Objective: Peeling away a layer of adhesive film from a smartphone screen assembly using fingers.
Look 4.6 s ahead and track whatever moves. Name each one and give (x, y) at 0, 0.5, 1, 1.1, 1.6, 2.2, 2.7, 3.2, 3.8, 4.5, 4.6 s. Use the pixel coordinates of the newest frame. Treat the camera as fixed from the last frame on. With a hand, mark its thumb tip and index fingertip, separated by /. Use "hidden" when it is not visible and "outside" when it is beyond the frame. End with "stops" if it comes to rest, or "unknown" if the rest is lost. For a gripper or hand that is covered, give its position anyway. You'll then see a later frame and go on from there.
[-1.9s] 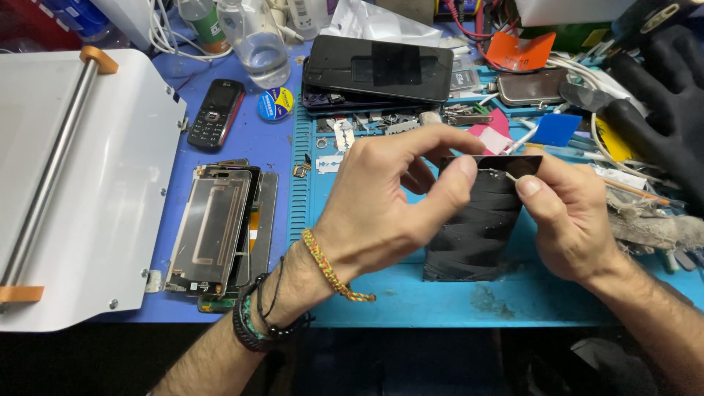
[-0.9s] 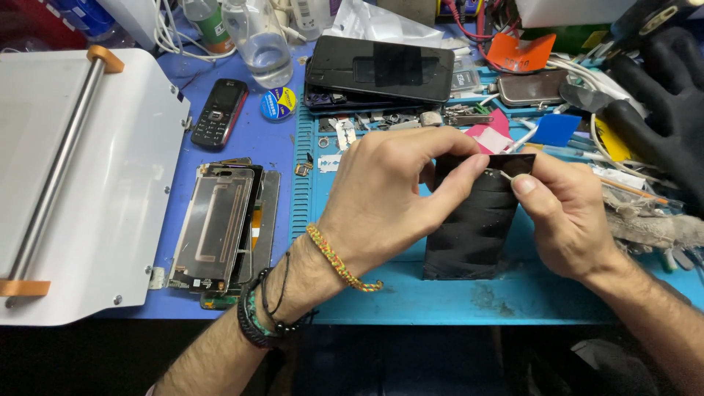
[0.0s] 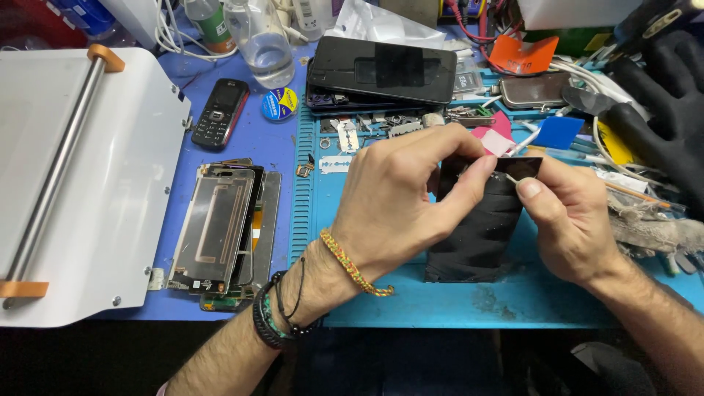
left hand: (486, 161)/(474, 167) (463, 138)/(472, 171) (482, 165)/(483, 166) (479, 167)/(489, 160) (497, 160)/(486, 158) (464, 174)/(479, 161) (490, 172)/(499, 164) (497, 163)/(502, 168) (498, 161)/(494, 137) (503, 181)/(489, 170) (512, 179)/(494, 168)
right hand: (527, 183)/(496, 175) (528, 181)/(499, 187) (525, 181)/(505, 190) (526, 184)/(507, 195) (527, 182)/(500, 184) (524, 184)/(496, 184) (523, 184)/(498, 185) (524, 184)/(496, 179) (525, 181)/(498, 176) (521, 183)/(493, 181) (522, 183)/(491, 174)

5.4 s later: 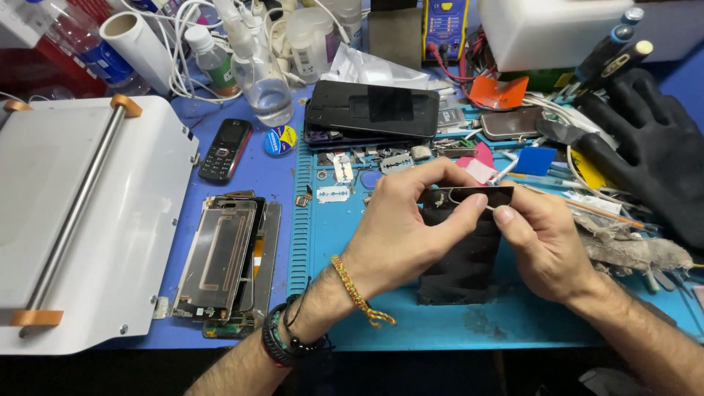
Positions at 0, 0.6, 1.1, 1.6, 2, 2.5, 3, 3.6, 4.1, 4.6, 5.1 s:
left hand: (481, 200)/(475, 197) (467, 196)/(462, 204) (460, 190)/(461, 197) (469, 190)/(467, 187) (463, 187)/(459, 190) (444, 195)/(459, 174) (456, 192)/(444, 195) (464, 192)/(452, 200) (443, 207)/(457, 194) (453, 201)/(454, 196) (452, 184)/(443, 191)
right hand: (501, 210)/(474, 203) (510, 207)/(476, 203) (482, 190)/(481, 200) (489, 199)/(489, 198) (482, 200)/(482, 198) (486, 199)/(485, 196) stops

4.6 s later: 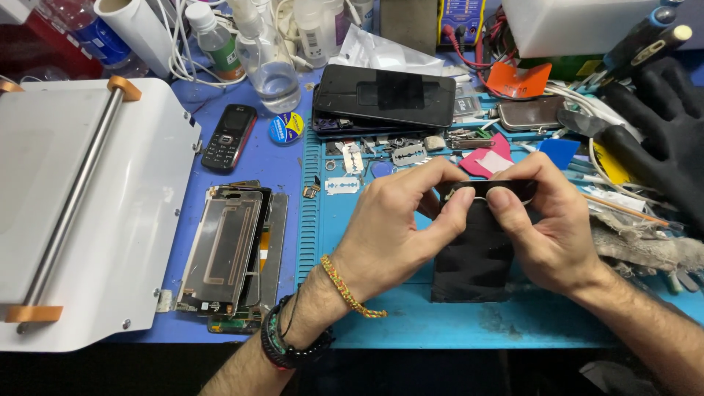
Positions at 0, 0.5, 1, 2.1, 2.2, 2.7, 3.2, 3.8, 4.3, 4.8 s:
left hand: (470, 198)/(470, 192) (470, 180)/(460, 187) (464, 182)/(458, 192) (434, 151)/(452, 174) (454, 160)/(454, 170) (465, 194)/(463, 191) (480, 189)/(463, 196) (458, 187)/(470, 179) (451, 174)/(454, 180) (458, 177)/(459, 180)

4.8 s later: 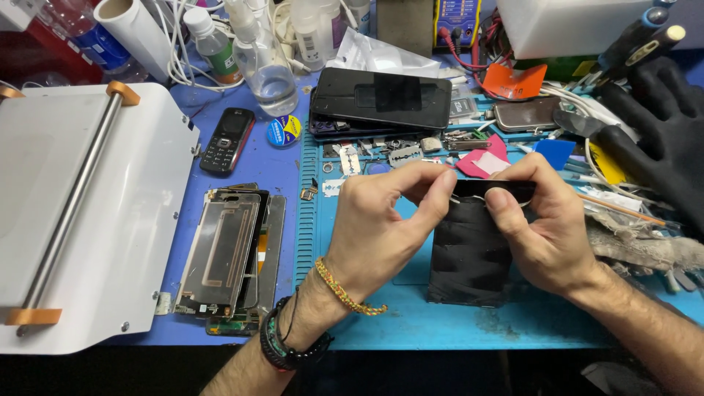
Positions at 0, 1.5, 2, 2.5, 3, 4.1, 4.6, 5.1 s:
left hand: (452, 180)/(453, 183) (441, 185)/(449, 197) (454, 181)/(454, 192) (448, 177)/(460, 185) (440, 190)/(455, 183) (448, 184)/(457, 191) (451, 199)/(459, 190) (455, 201)/(457, 194)

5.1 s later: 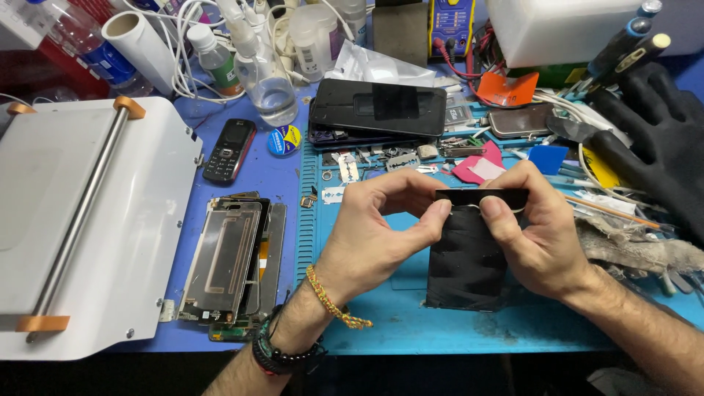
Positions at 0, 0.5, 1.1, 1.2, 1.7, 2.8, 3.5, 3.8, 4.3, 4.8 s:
left hand: (448, 208)/(449, 201) (440, 202)/(446, 201) (449, 199)/(449, 202) (448, 206)/(450, 199) (448, 227)/(452, 199) (463, 202)/(459, 209) (464, 197)/(455, 215) (466, 212)/(453, 209) (464, 208)/(451, 223) (460, 215)/(462, 209)
right hand: (490, 201)/(490, 200) (492, 201)/(492, 199) (493, 201)/(492, 197) (492, 201)/(492, 198) (493, 202)/(493, 196) (479, 209)/(494, 196) (485, 211)/(496, 196) (488, 211)/(492, 195) (475, 211)/(495, 200) (489, 217)/(492, 190)

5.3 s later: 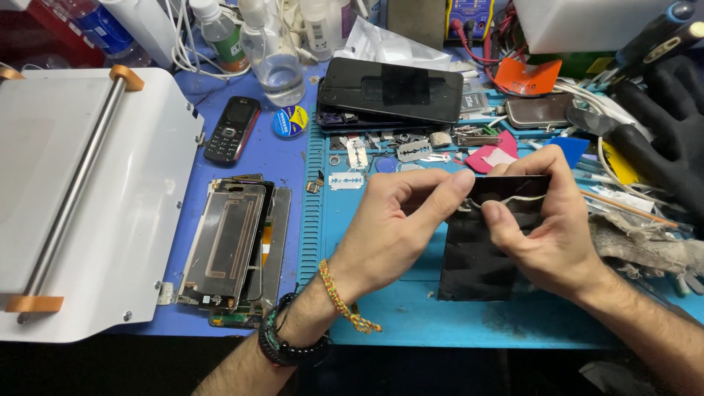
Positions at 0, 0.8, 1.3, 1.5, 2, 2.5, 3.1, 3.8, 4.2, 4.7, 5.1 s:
left hand: (472, 186)/(468, 215) (466, 185)/(461, 224) (472, 205)/(488, 204) (471, 207)/(495, 195) (468, 195)/(468, 187) (459, 204)/(477, 182) (453, 207)/(474, 193) (451, 211)/(477, 190) (462, 195)/(465, 217) (468, 205)/(469, 221) (456, 208)/(484, 190)
right hand: (486, 204)/(510, 184) (470, 202)/(501, 170) (491, 201)/(500, 175) (480, 196)/(500, 172) (481, 205)/(508, 174) (474, 203)/(508, 171) (474, 197)/(504, 168) (481, 204)/(504, 170) (471, 211)/(507, 168) (478, 202)/(506, 168) (478, 204)/(504, 167)

